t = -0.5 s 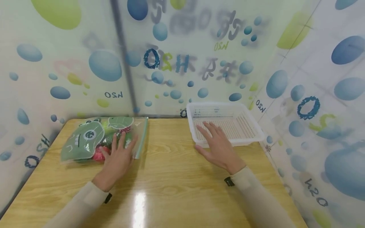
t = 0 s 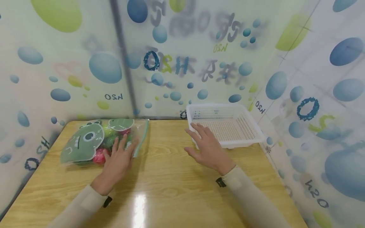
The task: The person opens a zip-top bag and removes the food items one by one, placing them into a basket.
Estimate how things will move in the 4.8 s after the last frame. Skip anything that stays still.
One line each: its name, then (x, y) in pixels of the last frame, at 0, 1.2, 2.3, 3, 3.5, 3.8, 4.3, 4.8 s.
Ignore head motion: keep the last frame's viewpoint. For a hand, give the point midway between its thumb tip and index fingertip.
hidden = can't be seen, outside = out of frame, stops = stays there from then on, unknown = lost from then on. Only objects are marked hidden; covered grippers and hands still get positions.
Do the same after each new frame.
clear zip-top bag with green cartoon print: (104, 141) (125, 144) (143, 141) (143, 141) (154, 138) stops
round red fruit: hidden (147, 136) (164, 145) hidden hidden hidden hidden hidden
left hand: (132, 146) (147, 152) (154, 157) (150, 155) (154, 151) (168, 153) stops
right hand: (182, 139) (166, 137) (177, 145) (176, 145) (175, 151) (174, 152) (171, 155) (171, 154)

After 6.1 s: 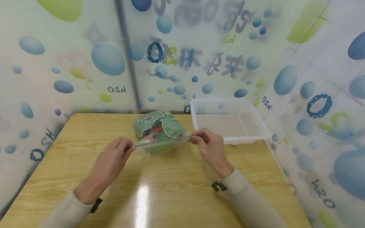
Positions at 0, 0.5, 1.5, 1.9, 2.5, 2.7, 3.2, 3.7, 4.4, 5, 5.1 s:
green chili pepper: hidden hidden (169, 151) (168, 152) (163, 151) (161, 152) (160, 155) (161, 158) (165, 154) (168, 142) (173, 134)
left hand: (130, 150) (131, 152) (154, 159) (154, 153) (151, 142) (150, 139) (152, 146) (154, 146) (152, 143) stops
right hand: (188, 137) (190, 134) (191, 139) (178, 150) (165, 160) (165, 156) (166, 155) (163, 156) (168, 154) (175, 141) (179, 135)

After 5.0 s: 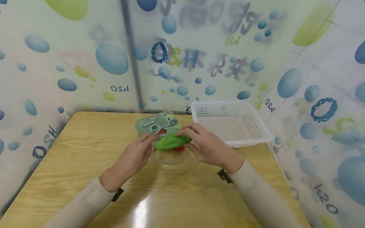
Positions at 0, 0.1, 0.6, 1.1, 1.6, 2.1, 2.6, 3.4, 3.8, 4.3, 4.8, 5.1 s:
green chili pepper: (172, 142) (177, 135) (210, 112) (229, 115) (234, 122) (238, 127) stops
round red fruit: (179, 148) (179, 148) (179, 148) (179, 148) (179, 148) (179, 148) (179, 148) hidden hidden hidden (171, 157) (173, 148)
left hand: (153, 143) (153, 143) (156, 144) (161, 142) (161, 140) (160, 140) (161, 137) (157, 136) (156, 136) (155, 137) (156, 132) (153, 132)
right hand: (178, 142) (182, 136) (211, 113) (230, 116) (238, 124) (233, 119) (215, 117) (168, 154) (171, 149) (171, 150) (168, 155) (169, 150)

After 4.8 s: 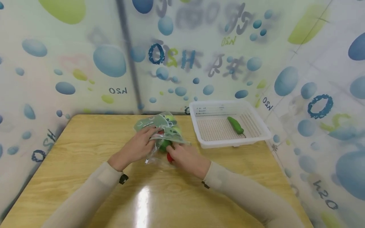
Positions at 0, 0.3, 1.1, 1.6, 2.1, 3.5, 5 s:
round red fruit: (171, 158) (172, 148) (181, 131) (201, 116) (219, 115) (226, 123) (226, 123)
left hand: (155, 133) (152, 133) (153, 141) (157, 141) (155, 142) (155, 143) (153, 145)
right hand: (167, 156) (168, 150) (178, 131) (198, 115) (215, 113) (216, 113) (167, 145)

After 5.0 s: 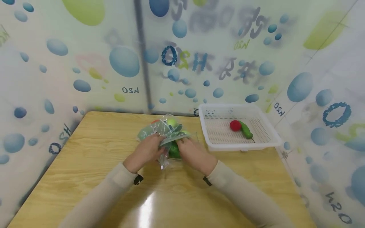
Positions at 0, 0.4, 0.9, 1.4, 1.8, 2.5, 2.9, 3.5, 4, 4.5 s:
yellow-green pear: hidden hidden (179, 145) (179, 147) (177, 148) (174, 147) (175, 144) (180, 133) (194, 119) (211, 109)
dark green lime: (175, 152) (175, 152) (175, 158) stops
right hand: (175, 145) (180, 144) (180, 144) (178, 149) (176, 149) (172, 148) (172, 145) (177, 133) (190, 120) (207, 110)

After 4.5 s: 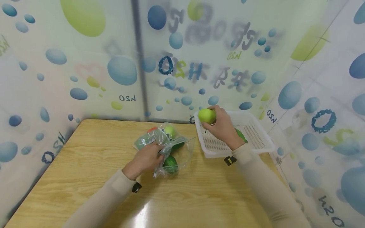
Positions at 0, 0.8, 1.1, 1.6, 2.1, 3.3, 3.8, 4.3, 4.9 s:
yellow-green pear: (207, 116) (222, 131) (228, 135) (230, 140) hidden (232, 139) stops
right hand: (203, 116) (220, 130) (225, 135) (227, 134) (210, 131) (170, 161) (167, 165) (167, 164) (167, 159)

